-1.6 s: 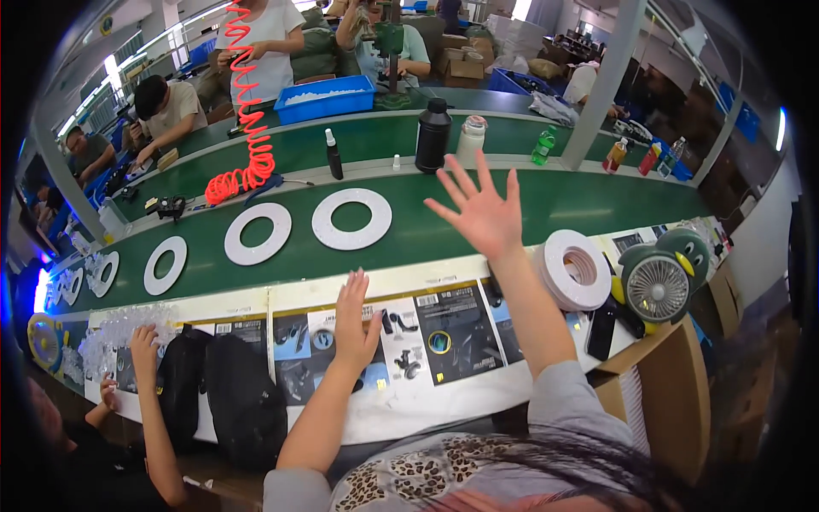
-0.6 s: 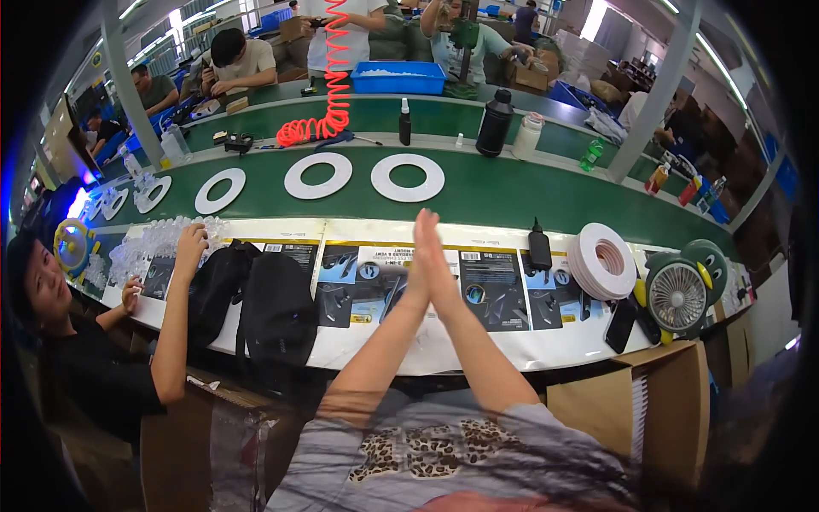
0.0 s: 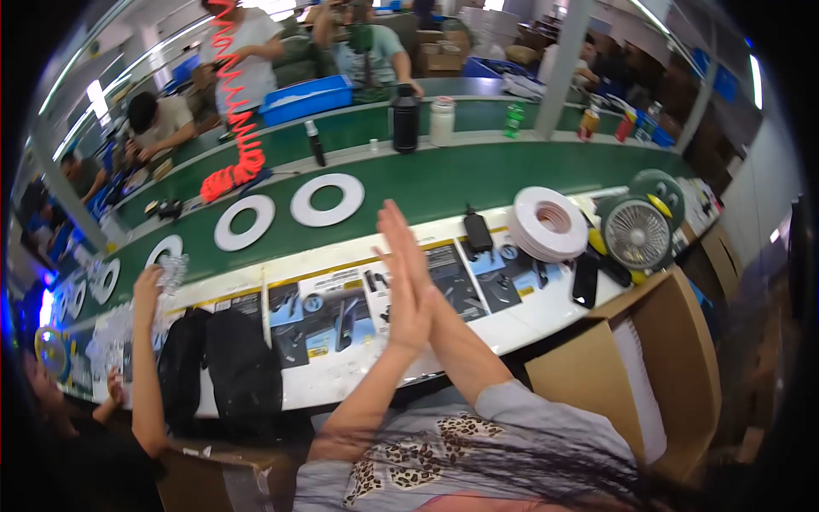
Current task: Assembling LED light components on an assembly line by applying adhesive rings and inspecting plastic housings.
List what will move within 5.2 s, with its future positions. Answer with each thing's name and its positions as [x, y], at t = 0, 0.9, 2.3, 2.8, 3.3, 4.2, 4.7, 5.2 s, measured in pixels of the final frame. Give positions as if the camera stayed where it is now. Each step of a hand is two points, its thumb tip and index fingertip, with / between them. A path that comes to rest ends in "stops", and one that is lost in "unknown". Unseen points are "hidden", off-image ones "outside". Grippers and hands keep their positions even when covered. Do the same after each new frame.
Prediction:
stack of white rings: [550, 220] [550, 220] [550, 220] [550, 220] [554, 222] [549, 209] [384, 270] [386, 281]
left hand: [428, 288]/[397, 250] [353, 271]/[376, 261] [340, 262]/[337, 233] [397, 317]/[396, 285] [349, 272]/[343, 253] [341, 272]/[336, 255] [309, 268]/[304, 254] [315, 271]/[310, 255]
right hand: [403, 221]/[391, 204] [338, 270]/[333, 230] [339, 330]/[326, 270] [398, 340]/[364, 298] [530, 251]/[546, 214] [536, 249]/[544, 228] [413, 320]/[406, 294] [415, 330]/[400, 301]

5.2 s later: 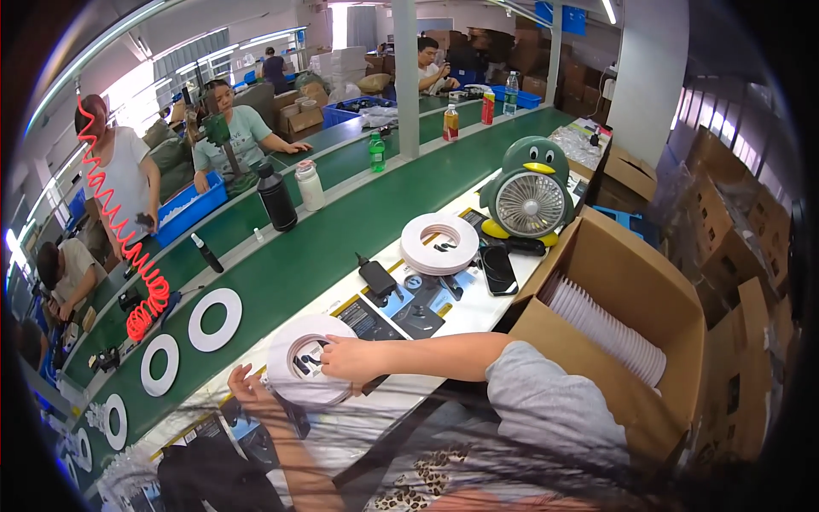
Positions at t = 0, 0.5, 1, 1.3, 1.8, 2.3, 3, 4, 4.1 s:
black glue bottle with pointed nozzle: [376, 276] [372, 269] [370, 271] [367, 263] [343, 270] [336, 276] [338, 302] [363, 299] [363, 299]
left hand: [249, 376]/[239, 364] [254, 374]/[243, 363] [257, 375]/[248, 363] [260, 374]/[250, 362] [261, 377]/[251, 366] [269, 368]/[254, 355] [268, 361]/[268, 357] stops
right hand: [361, 390]/[334, 372] [369, 288]/[374, 271] [372, 288]/[378, 258] [371, 272]/[378, 259] [357, 253]/[350, 266] [343, 260]/[344, 271] [340, 279]/[334, 289] [347, 290]/[358, 280] [346, 292]/[357, 281]

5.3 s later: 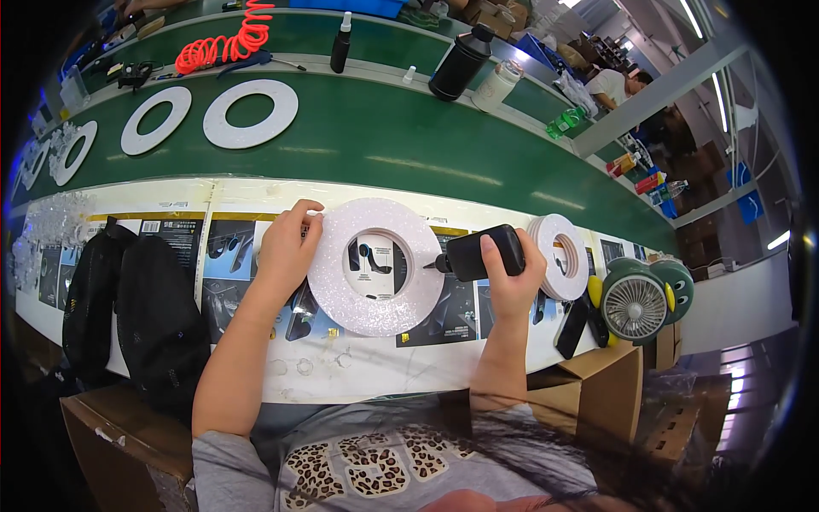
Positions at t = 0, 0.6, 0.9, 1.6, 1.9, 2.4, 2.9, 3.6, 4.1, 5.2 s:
black glue bottle with pointed nozzle: [479, 255] [482, 253] [481, 253] [478, 252] [480, 253] [511, 233] [504, 233] [496, 235] [505, 221] [505, 227]
right hand: [481, 241]/[496, 239] [490, 236]/[500, 242] [488, 237]/[500, 243] [484, 235]/[495, 240] [486, 237]/[497, 242] [540, 218]/[531, 212] [533, 215]/[521, 203] [523, 208]/[511, 216] [535, 209]/[511, 192] [542, 213]/[512, 205]

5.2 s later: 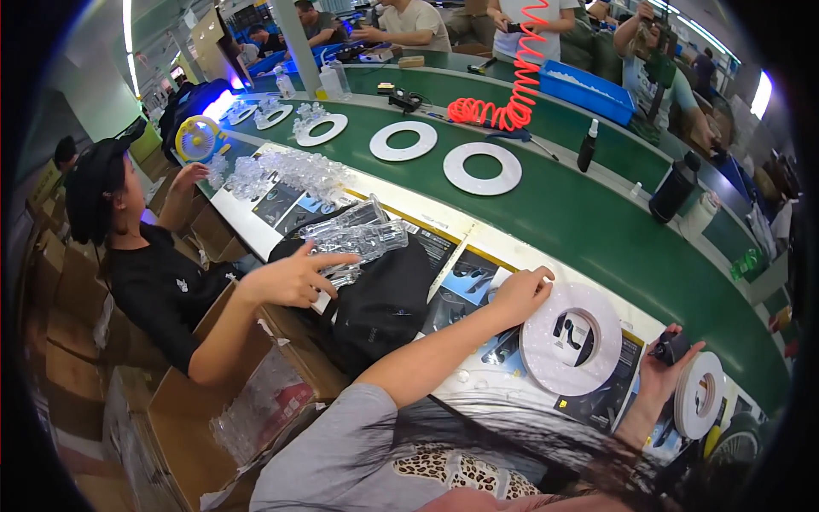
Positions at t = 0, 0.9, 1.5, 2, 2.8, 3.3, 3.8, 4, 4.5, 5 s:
black glue bottle with pointed nozzle: [669, 347] [659, 349] [658, 360] [656, 360] [654, 358] [654, 358] [655, 358] [663, 361] [659, 355] [662, 342]
right hand: [699, 343]/[681, 329] [689, 337]/[676, 329] [662, 352]/[683, 327] [652, 356]/[674, 334] [649, 354]/[670, 333] [649, 353]/[670, 333] [652, 353]/[673, 332] [670, 353]/[687, 336] [679, 347]/[675, 325] [681, 339]/[674, 318]

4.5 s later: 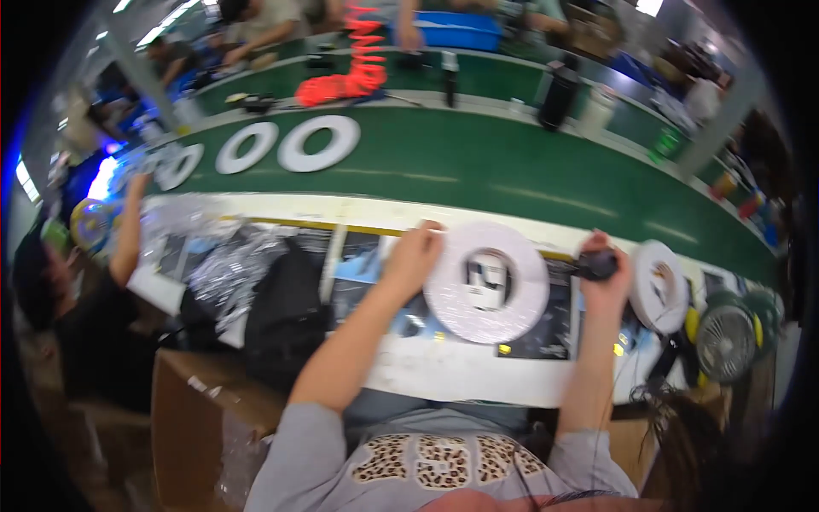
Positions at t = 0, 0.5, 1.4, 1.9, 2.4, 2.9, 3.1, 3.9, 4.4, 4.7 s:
black glue bottle with pointed nozzle: [595, 265] [595, 250] [591, 247] [588, 251] [585, 249] [585, 245] [579, 245] [590, 252] [603, 244] hidden
clear plastic housing: [234, 260] [234, 260] [234, 240] [238, 167] [347, 217] [414, 202] [449, 203] [431, 227] stops
left hand: [439, 237]/[438, 229] [448, 234]/[440, 225] [246, 235]/[235, 226] [250, 175]/[239, 154] [337, 233]/[334, 169] [412, 206]/[407, 159] [447, 206]/[434, 162] [458, 242]/[414, 199] [461, 239]/[426, 195] [464, 239]/[435, 195]
right hand: [615, 251]/[602, 230] [615, 241]/[600, 223] [614, 240]/[601, 230] [613, 242]/[599, 232] [611, 241]/[596, 231] [618, 238]/[598, 226] [615, 238]/[594, 225] [605, 246]/[582, 232] [609, 249]/[595, 230] [611, 249]/[597, 230]

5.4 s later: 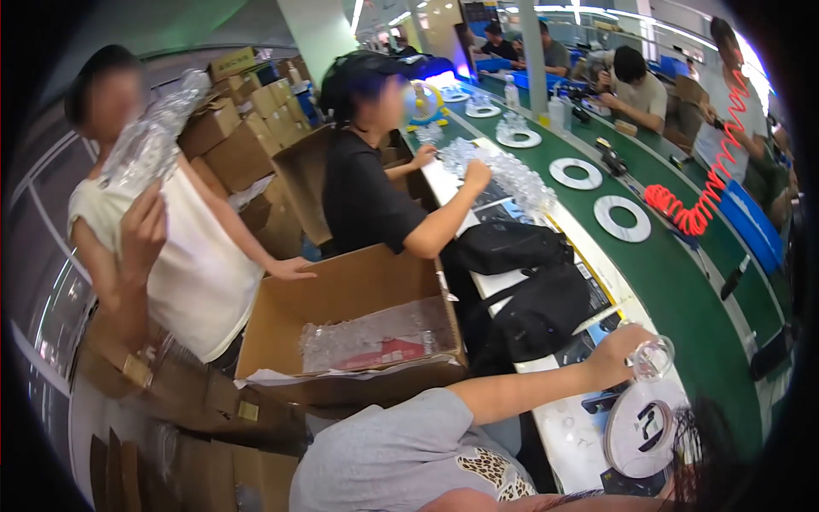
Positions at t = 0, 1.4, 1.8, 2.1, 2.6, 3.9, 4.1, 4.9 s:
black glue bottle with pointed nozzle: hidden [711, 462] [709, 469] [707, 470] [704, 474] [694, 498] [697, 493] [704, 458]
clear plastic housing: [648, 360] [597, 344] [617, 336] [638, 322] [640, 326] stops
blue air gun on red coiled hose: [683, 236] [683, 236] [683, 236] [683, 236] [683, 236] [680, 237] [687, 210] [516, 50]
left hand: [644, 375]/[653, 346] [599, 350]/[595, 329] [607, 347]/[604, 328] [628, 338]/[625, 320] [621, 345]/[627, 319] [669, 231]/[662, 225] [676, 207]/[669, 206] [344, 99]/[347, 98]
right hand: [715, 479]/[719, 467] [714, 470]/[720, 451] [713, 474]/[716, 456] [710, 475]/[714, 459] [706, 479]/[711, 463] [697, 504]/[704, 482] [699, 501]/[707, 477] [710, 466]/[709, 446]

